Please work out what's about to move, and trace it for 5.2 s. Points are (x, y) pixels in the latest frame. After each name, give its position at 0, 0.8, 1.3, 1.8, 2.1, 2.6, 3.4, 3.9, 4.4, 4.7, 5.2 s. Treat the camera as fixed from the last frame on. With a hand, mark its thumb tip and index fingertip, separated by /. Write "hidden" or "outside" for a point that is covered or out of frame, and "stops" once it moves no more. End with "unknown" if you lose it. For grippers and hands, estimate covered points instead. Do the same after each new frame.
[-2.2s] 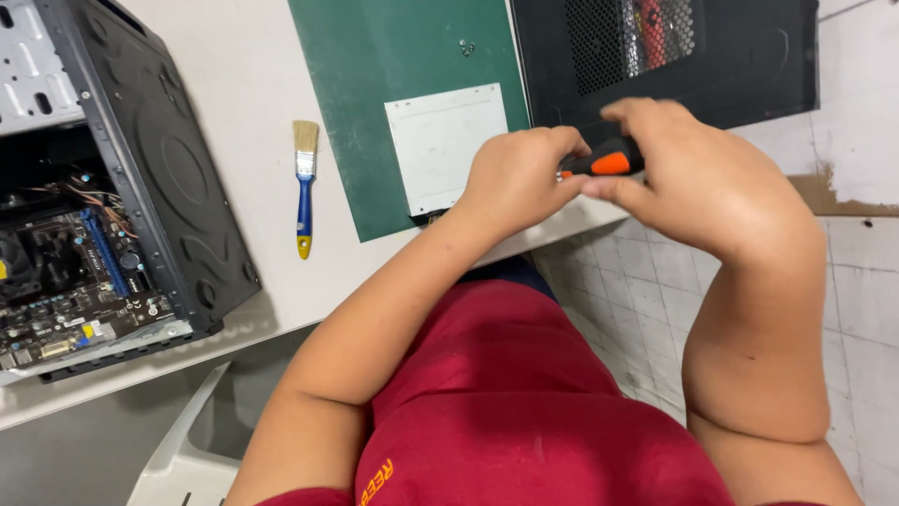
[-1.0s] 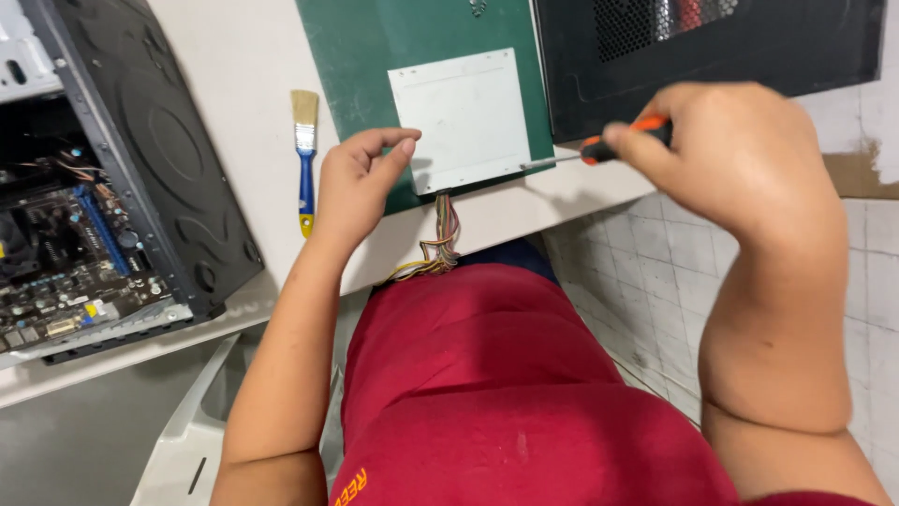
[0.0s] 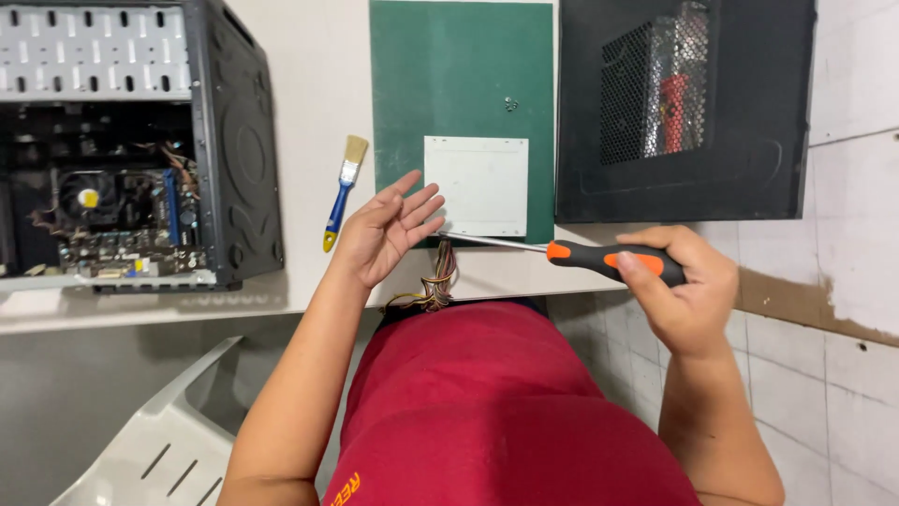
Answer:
orange and black screwdriver: (573, 254) (561, 255) (575, 244) (574, 241) (579, 243) (571, 246) (564, 252) (564, 242) (510, 221) (485, 204) (475, 194)
small metal screw: (440, 232) (441, 226) (457, 211) (457, 211) (448, 209) (442, 210) (434, 205) (443, 201) (435, 230) stops
left hand: (400, 199)/(414, 177) (419, 200)/(440, 186) (430, 193)/(440, 186) (440, 211)/(440, 193) (438, 210)/(439, 202) (433, 208)/(438, 201) (425, 203)/(433, 192) (409, 199)/(428, 189) (444, 231)/(453, 221) (440, 229)/(452, 222) (436, 229)/(448, 221)
right hand: (625, 250)/(628, 236) (599, 260)/(602, 248) (614, 249)/(616, 239) (617, 242)/(617, 234) (625, 243)/(625, 232) (610, 254)/(614, 240) (601, 265)/(607, 249) (600, 258)/(608, 240) (517, 207)/(532, 194) (485, 181)/(504, 175) (467, 164)/(488, 162)

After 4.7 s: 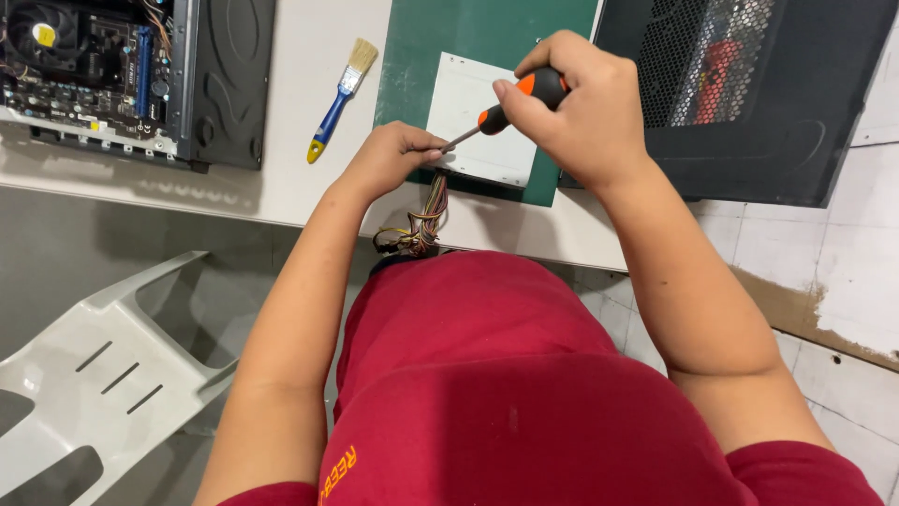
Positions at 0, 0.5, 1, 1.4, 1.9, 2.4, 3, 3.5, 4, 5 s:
orange and black screwdriver: (497, 117) (488, 106) (481, 115) (472, 100) hidden hidden hidden hidden hidden hidden
left hand: (438, 156)/(453, 151) (434, 157)/(449, 151) (435, 161)/(448, 160) (431, 159)/(443, 159) (457, 126)/(467, 89) (465, 126)/(474, 94) (455, 126)/(452, 99) (432, 128)/(422, 104) (417, 139)/(400, 118) (462, 118)/(465, 102)
right hand: (504, 87)/(526, 85) (487, 66)/(510, 70) (478, 79)/(504, 78) (450, 111)/(476, 83) (442, 94)/(454, 65) (414, 106)/(442, 88) (472, 125)/(455, 107) (477, 115)/(453, 99) (474, 115)/(442, 92) unknown

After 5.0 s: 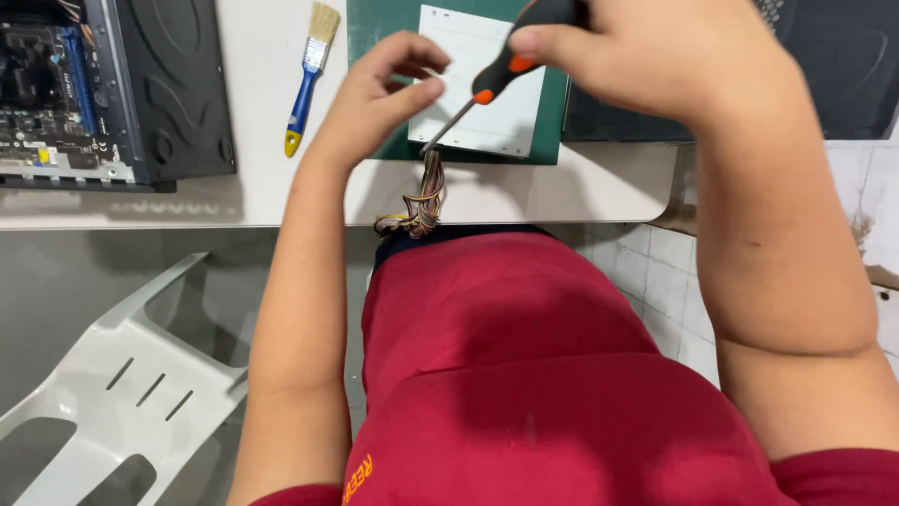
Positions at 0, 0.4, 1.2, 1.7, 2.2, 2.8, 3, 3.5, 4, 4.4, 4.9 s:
orange and black screwdriver: hidden (528, 80) (481, 100) hidden hidden hidden (412, 131) (471, 145) (473, 133) (527, 153) (546, 156)
left hand: (444, 95)/(445, 73) (425, 148)/(424, 129) (435, 140)/(428, 128) (414, 133)/(402, 141) (401, 138)/(385, 141) (439, 156)/(422, 75) (458, 170)/(424, 78) (461, 158)/(434, 99) (463, 163)/(439, 105) stops

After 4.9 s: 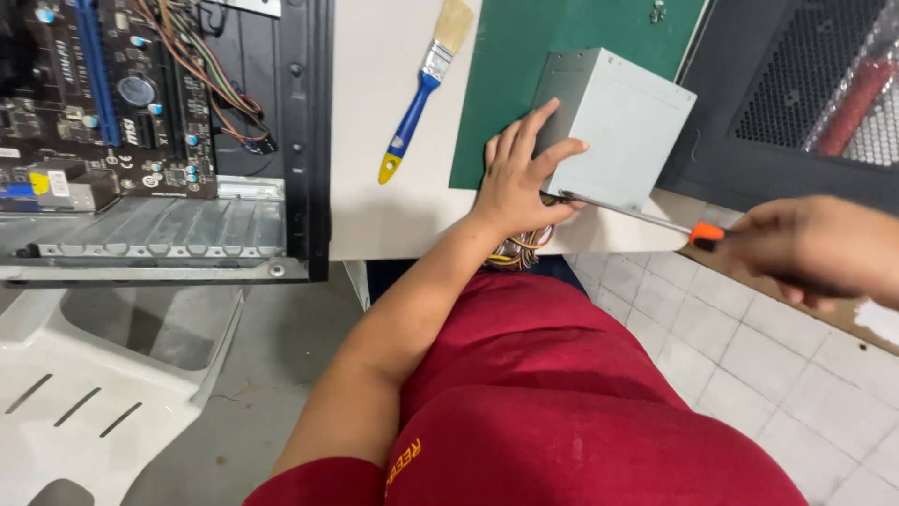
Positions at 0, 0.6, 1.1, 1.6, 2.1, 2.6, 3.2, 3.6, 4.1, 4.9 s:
orange and black screwdriver: (714, 239) (726, 234) (699, 238) (721, 233) (722, 245) (707, 209) (699, 242) (691, 223) (684, 187) (782, 244)
left hand: (579, 203)/(582, 145) (588, 202)/(586, 144) (578, 185)/(583, 192) (583, 188)/(564, 188) (583, 190)/(573, 196) (574, 199)/(569, 181) (550, 183)/(567, 165) (566, 185)/(564, 195) (662, 240)/(661, 200) (544, 176)/(543, 187)
right hand: (723, 243)/(725, 263) (730, 228)/(719, 259) (712, 263)/(730, 220) (728, 249)/(732, 226) (738, 253)/(736, 231) (721, 223)/(737, 217) (713, 264)/(740, 271) (674, 264)/(733, 208) (708, 170)/(731, 198) (798, 265)/(806, 243)

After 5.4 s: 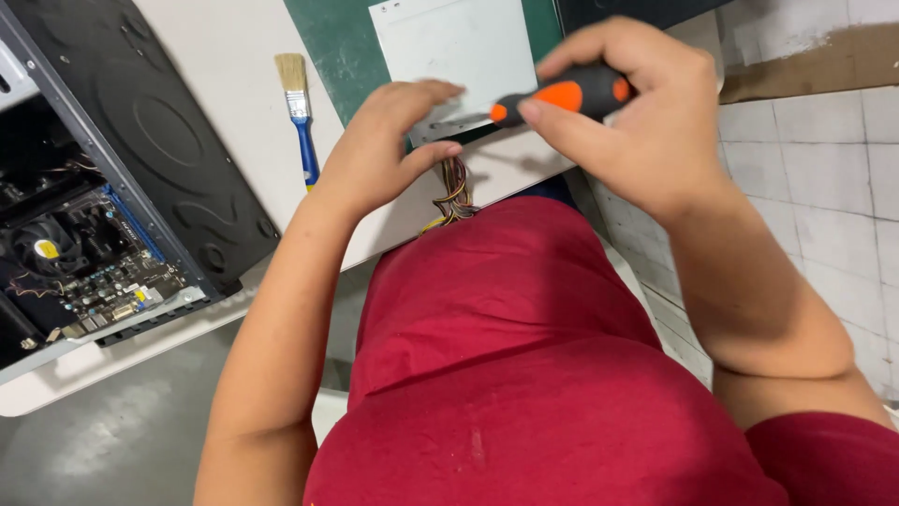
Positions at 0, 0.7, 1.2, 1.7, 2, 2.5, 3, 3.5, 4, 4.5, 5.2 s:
orange and black screwdriver: (514, 110) (454, 79) (448, 60) hidden hidden hidden hidden hidden hidden hidden hidden
left hand: (456, 145)/(452, 96) (442, 122)/(440, 131) (439, 123)/(433, 135) (431, 134)/(432, 94) (446, 138)/(451, 101) (412, 160)/(416, 134) (423, 165)/(430, 142) (441, 130)/(454, 101) (425, 128)/(444, 106) (405, 132)/(373, 146) (409, 131)/(397, 137)
right hand: (529, 105)/(547, 75) (433, 43)/(485, 72) (422, 72)/(471, 72) (458, 81)/(424, 85) (417, 82)/(406, 99) (471, 72)/(450, 99) (432, 115)/(404, 126) (457, 69)/(441, 90) (449, 113)/(429, 104) (444, 148)/(379, 149) (427, 123)/(403, 111)

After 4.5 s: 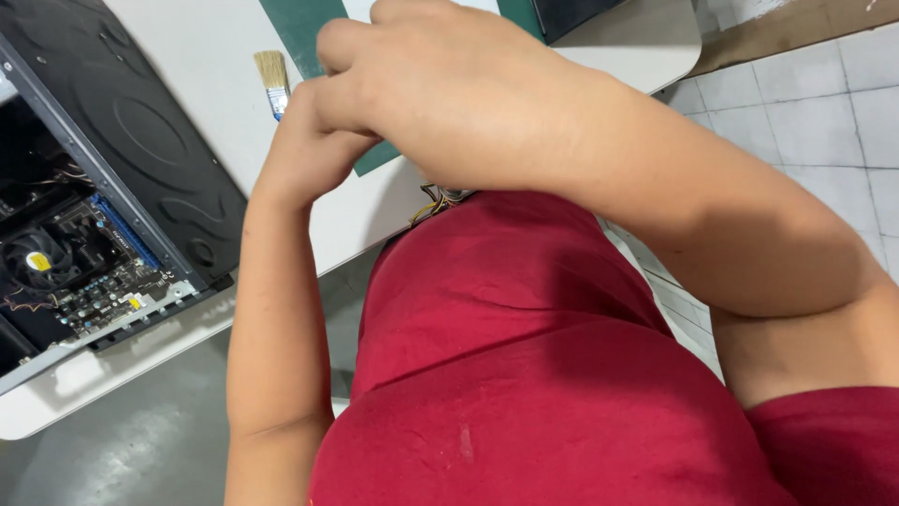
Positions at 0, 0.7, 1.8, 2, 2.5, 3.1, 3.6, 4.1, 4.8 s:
orange and black screwdriver: hidden hidden hidden hidden (395, 103) (397, 100) (399, 97) outside (501, 9)
gray power supply with cables: (388, 45) (388, 45) (388, 45) (388, 45) (388, 45) (388, 45) (388, 45) (388, 45) outside
left hand: (385, 116)/(354, 130) (387, 111)/(376, 117) (412, 120)/(394, 134) (409, 119)/(406, 117) (413, 116)/(423, 103) (416, 124)/(394, 87) (416, 97)/(387, 81) (431, 149)/(369, 67) (428, 90)/outside
right hand: (420, 116)/(355, 120) (399, 90)/(373, 77) (425, 117)/(365, 130) (411, 99)/(388, 63) (421, 98)/(382, 73) (397, 123)/(377, 73) (432, 106)/(380, 68) outside (542, 66)/(503, 5)

